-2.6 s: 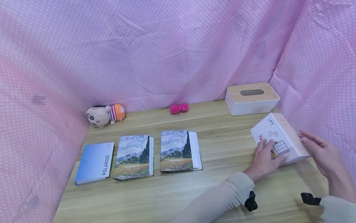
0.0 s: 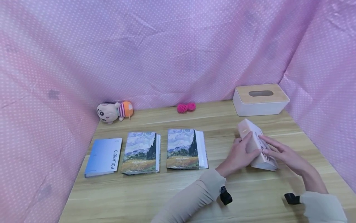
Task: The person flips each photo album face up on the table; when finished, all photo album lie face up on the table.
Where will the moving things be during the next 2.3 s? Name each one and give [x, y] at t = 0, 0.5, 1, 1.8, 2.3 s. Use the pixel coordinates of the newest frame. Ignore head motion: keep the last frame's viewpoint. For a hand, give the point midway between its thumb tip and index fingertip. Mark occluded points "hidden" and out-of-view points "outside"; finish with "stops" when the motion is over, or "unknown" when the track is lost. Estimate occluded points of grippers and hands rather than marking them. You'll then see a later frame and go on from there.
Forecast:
white illustrated photo album: [258, 146] [256, 147] [254, 147] [251, 149] [249, 149]
left hand: [258, 141] [253, 143] [248, 144] [243, 147] [237, 147]
right hand: [264, 144] [262, 145] [260, 147] [255, 150] [250, 151]

